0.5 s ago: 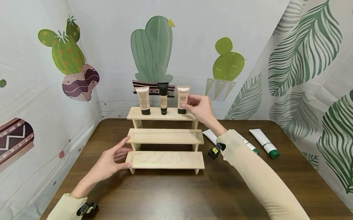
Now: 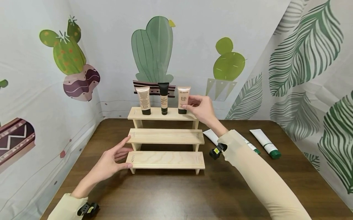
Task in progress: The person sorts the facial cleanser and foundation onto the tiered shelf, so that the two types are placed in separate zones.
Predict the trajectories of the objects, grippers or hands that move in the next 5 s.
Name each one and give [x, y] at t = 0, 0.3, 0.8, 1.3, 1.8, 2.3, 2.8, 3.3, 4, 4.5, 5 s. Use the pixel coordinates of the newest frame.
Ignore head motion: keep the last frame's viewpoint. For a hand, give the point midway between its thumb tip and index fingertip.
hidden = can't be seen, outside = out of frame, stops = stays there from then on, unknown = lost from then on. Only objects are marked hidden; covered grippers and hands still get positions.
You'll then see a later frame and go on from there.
white cleanser tube with green cap: [211, 136] [211, 136] [211, 136] [211, 136] [211, 136] [211, 136] [211, 136] [211, 136] [225, 142] [229, 144] [230, 145]
right hand: [184, 102] [186, 102] [198, 108] [215, 119] [228, 132] [234, 143] [229, 141] [223, 140] [223, 142] [229, 149] [230, 151]

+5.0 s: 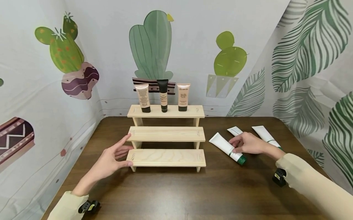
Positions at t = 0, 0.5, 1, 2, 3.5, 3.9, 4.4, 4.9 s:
white cleanser tube with green cap: [227, 148] [226, 149] [226, 150] [227, 145] [222, 131] [211, 126] [185, 120] [159, 118]
right hand: [231, 148] [230, 150] [229, 154] [231, 150] [224, 137] [212, 133] [185, 127] [159, 123]

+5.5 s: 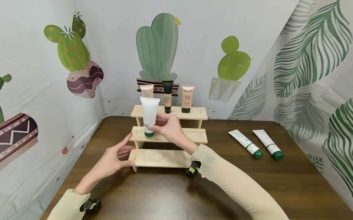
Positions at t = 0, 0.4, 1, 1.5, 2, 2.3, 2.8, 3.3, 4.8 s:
right hand: [149, 121] [147, 122] [148, 121] [148, 122] [152, 123] [165, 130] [194, 140] [222, 145] [251, 143]

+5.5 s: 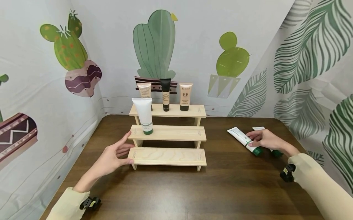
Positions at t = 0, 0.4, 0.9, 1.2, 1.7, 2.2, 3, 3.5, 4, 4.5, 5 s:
white cleanser tube with green cap and printed text: [244, 140] [243, 145] [240, 149] [240, 148] [239, 148] [237, 148] [236, 149] [237, 151] [236, 146] [232, 139] [230, 134]
right hand: [249, 140] [248, 144] [246, 148] [246, 148] [244, 148] [243, 150] [242, 153] [244, 159] [239, 152] [236, 146] [234, 140]

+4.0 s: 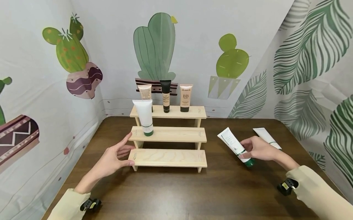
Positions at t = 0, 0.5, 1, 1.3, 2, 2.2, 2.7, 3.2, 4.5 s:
white cleanser tube with green cap and printed text: [236, 146] [233, 139] [231, 134] [227, 130] [206, 122] [198, 120] [182, 117] [172, 116] [167, 117]
right hand: [239, 153] [236, 147] [234, 141] [229, 139] [206, 131] [198, 129] [181, 126] [171, 123] [166, 124]

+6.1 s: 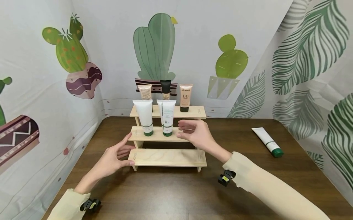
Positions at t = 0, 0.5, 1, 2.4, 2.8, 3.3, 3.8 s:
right hand: [178, 129] [201, 140] [228, 146] [274, 141] [273, 143] [266, 144] [265, 144]

